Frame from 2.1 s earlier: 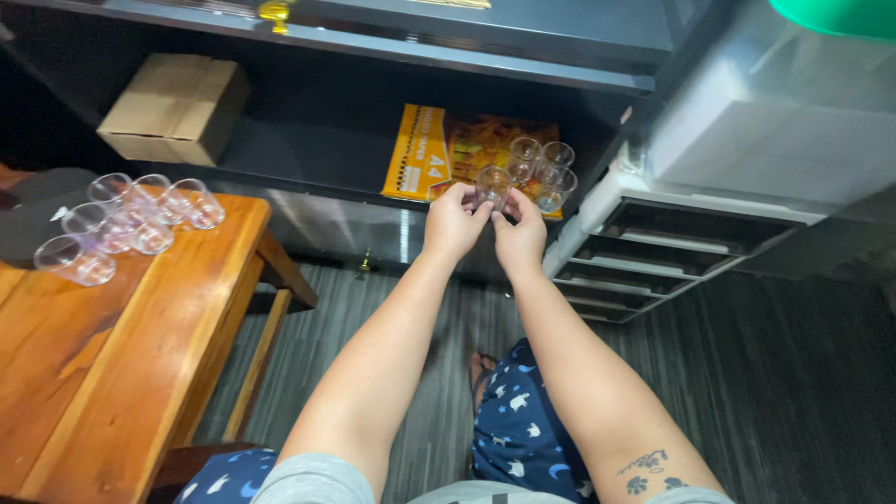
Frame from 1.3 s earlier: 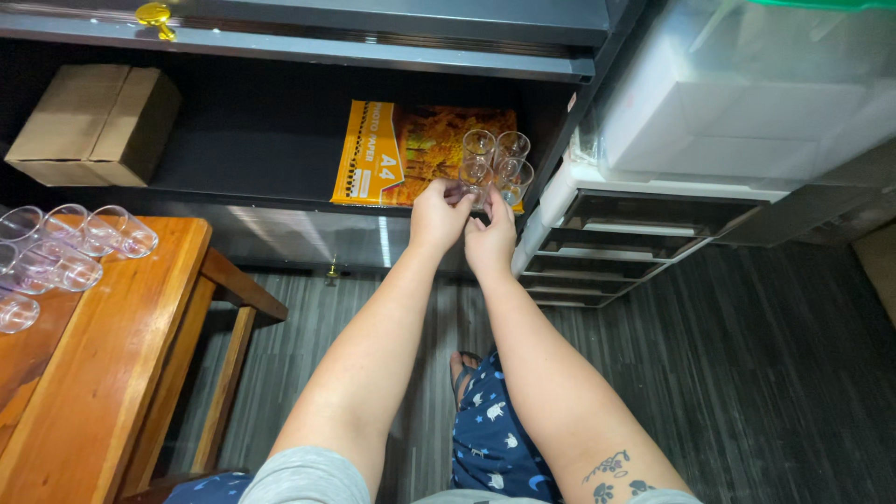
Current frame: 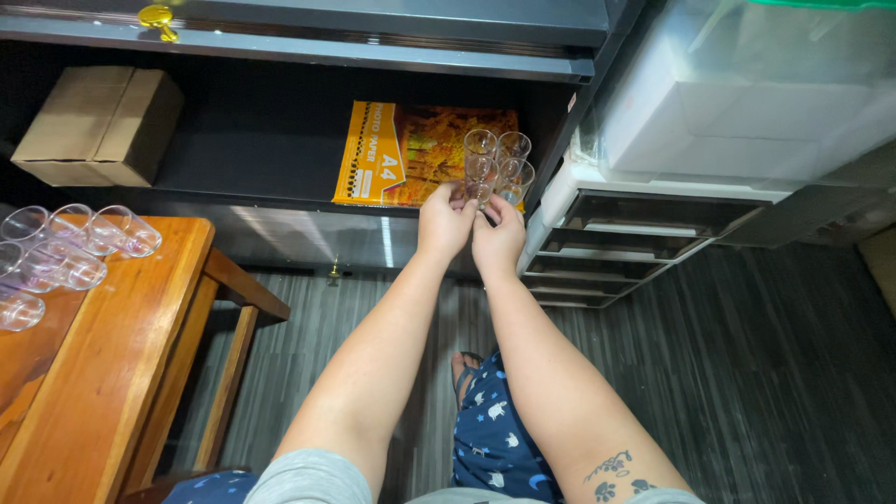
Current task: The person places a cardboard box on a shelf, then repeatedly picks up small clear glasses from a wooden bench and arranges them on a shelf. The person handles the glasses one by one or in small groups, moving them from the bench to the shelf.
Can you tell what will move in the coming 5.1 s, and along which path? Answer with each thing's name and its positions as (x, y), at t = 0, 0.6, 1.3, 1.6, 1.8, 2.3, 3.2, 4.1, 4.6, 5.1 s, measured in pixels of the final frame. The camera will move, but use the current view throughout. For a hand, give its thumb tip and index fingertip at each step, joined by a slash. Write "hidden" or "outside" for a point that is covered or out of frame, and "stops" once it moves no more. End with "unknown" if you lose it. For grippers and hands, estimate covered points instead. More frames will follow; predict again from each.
small clear glass: (13, 308) (13, 308) (13, 308) (13, 308) (13, 308) outside (44, 300) (353, 192) (412, 180) (414, 172)
left hand: (486, 198)/(468, 176) (377, 243)/(368, 227) outside outside outside outside (3, 341)/outside (344, 226)/(320, 202) (411, 195)/(391, 172) (408, 188)/(392, 164)
right hand: (475, 206)/(493, 184) (412, 236)/(411, 227) (191, 317)/(183, 311) (47, 336)/(35, 330) outside outside (28, 347)/(17, 294) (350, 234)/(354, 192) (406, 213)/(424, 174) (409, 204)/(419, 173)

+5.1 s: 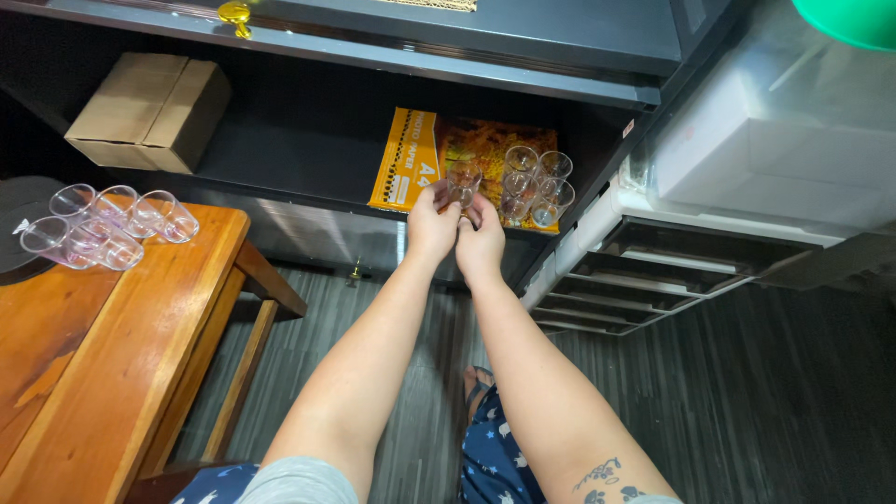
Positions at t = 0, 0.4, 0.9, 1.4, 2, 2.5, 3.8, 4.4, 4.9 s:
small clear glass: (461, 185) (474, 177) (488, 171) (479, 169) stops
small clear glass: (108, 246) (108, 246) (108, 246) (108, 246) (108, 246) (108, 246) (97, 251) (145, 252) (340, 201)
left hand: (464, 202)/(448, 176) (485, 188)/(472, 171) (498, 182)/(486, 160) (477, 199)/(454, 171) (343, 298)/(334, 271) (151, 301)/(141, 283) (77, 282)/(37, 261) (135, 295)/(96, 280) (330, 247)/(308, 218)
right hand: (461, 217)/(474, 187) (467, 211)/(489, 180) (475, 202)/(502, 171) (461, 207)/(484, 181) (328, 297)/(317, 273) (136, 335)/(112, 301) (72, 296)/(77, 235) (126, 300)/(135, 248) (327, 248)/(349, 200)

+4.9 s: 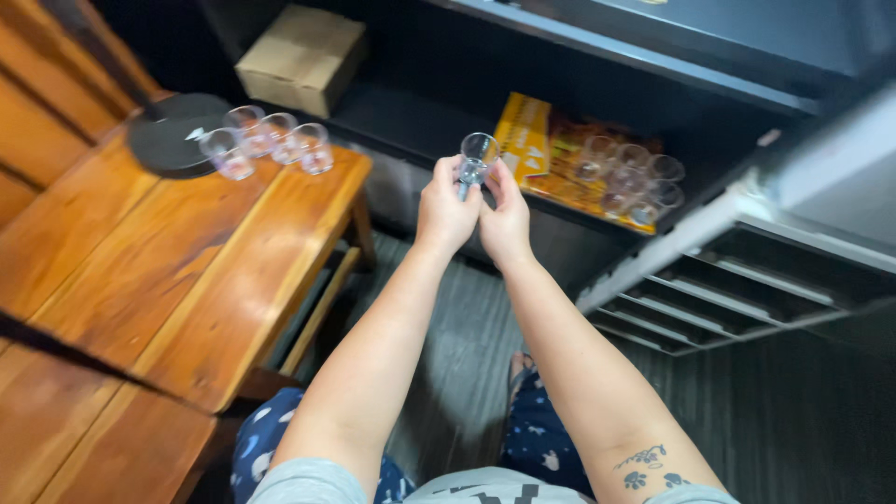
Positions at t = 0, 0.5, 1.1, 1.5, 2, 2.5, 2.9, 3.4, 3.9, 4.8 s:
small clear glass: (475, 160) (565, 175) (581, 184) stops
small clear glass: (311, 148) (311, 148) (311, 148) (311, 148) (311, 148) (311, 148) (311, 148) (311, 148) (307, 148) (357, 150)
left hand: (479, 193)/(463, 164) (578, 200)/(566, 172) (601, 194)/(586, 174) (611, 193)/(596, 172) (612, 199)/(595, 167) (555, 213)/(549, 201) (448, 217)/(449, 212) (278, 162)/(262, 152) (297, 162)/(269, 139) (355, 175)/(336, 147)
right hand: (470, 195)/(500, 155) (561, 199)/(594, 172) (578, 194)/(611, 180) (585, 193)/(614, 182) (583, 195)/(603, 192) (532, 218)/(530, 210) (430, 216)/(430, 209) (327, 170)/(328, 152) (297, 164)/(304, 127) (361, 175)/(366, 137)

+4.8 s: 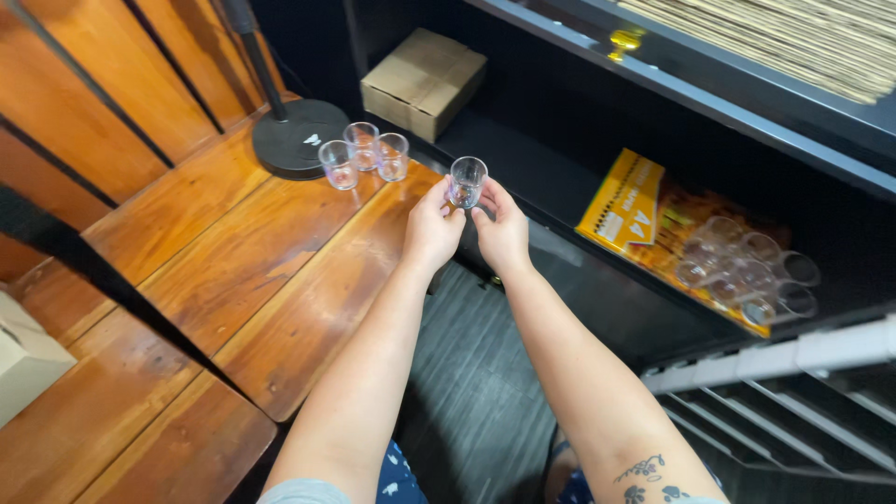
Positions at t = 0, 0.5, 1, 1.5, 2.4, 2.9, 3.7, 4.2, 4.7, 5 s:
small clear glass: (465, 183) (566, 214) (650, 237) (654, 236) (680, 230) stops
left hand: (466, 213)/(452, 181) (566, 252)/(559, 217) (658, 259)/(663, 229) (667, 263)/(660, 233) (699, 246)/(703, 224) (694, 247)/(696, 229) (522, 275)/(525, 260) (393, 229)/(400, 219) (313, 182)/(299, 160) (331, 185)/(304, 148)
right hand: (471, 213)/(485, 177) (572, 255)/(598, 221) (652, 274)/(695, 241) (658, 273)/(688, 247) (676, 261)/(719, 246) (668, 257)/(696, 240) (488, 298)/(507, 256) (384, 269)/(385, 233) (353, 214)/(369, 173) (336, 205)/(358, 162)

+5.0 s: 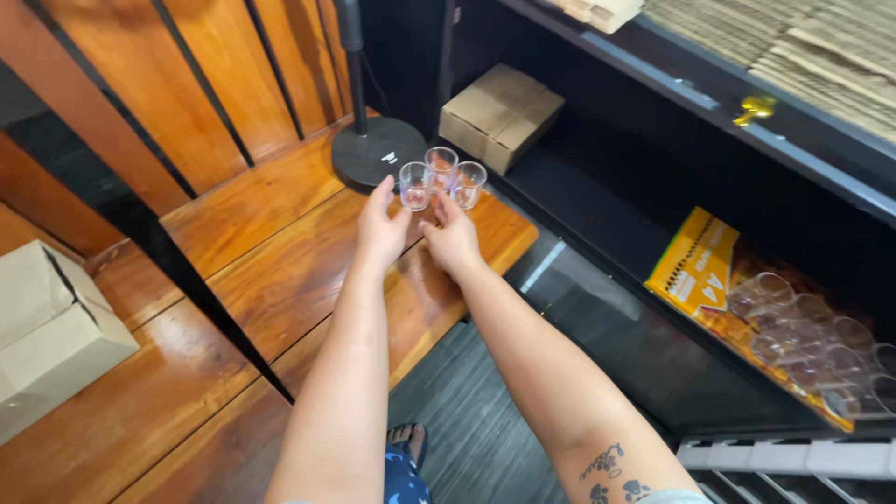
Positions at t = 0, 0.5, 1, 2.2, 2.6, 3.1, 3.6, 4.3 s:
small clear glass: (414, 186) (417, 188) (422, 205) (729, 314) (744, 328) (748, 325) stops
left hand: (415, 206)/(394, 167) (422, 226)/(405, 176) (427, 242)/(409, 198) (756, 362)/(760, 314) (777, 375)/(773, 321) (797, 373)/(791, 318) (806, 373)/(800, 318) (808, 373)/(805, 317)
right hand: (415, 226)/(441, 186) (422, 235)/(433, 177) (428, 249)/(444, 196) (726, 371)/(783, 339) (742, 368)/(799, 344) (749, 368)/(805, 340) (762, 362)/(809, 343) (760, 360)/(804, 340)

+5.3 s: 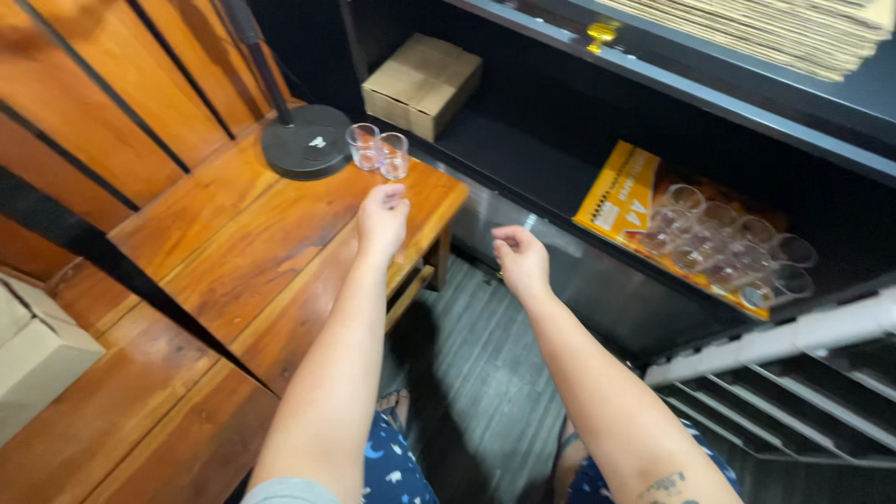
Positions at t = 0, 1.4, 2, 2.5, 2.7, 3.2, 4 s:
small clear glass: (392, 155) (390, 158) (463, 165) (588, 194) (622, 203) (639, 214) (655, 199)
left hand: (415, 196)/(410, 178) (395, 182)/(373, 156) (459, 198)/(447, 162) (573, 221)/(576, 186) (612, 225)/(620, 190) (639, 232)/(628, 196) (653, 218)/(651, 189)
right hand: (495, 244)/(491, 233) (390, 182)/(397, 147) (466, 198)/(479, 166) (579, 230)/(607, 201) (608, 238)/(640, 210) (624, 238)/(650, 219) (633, 223)/(659, 208)

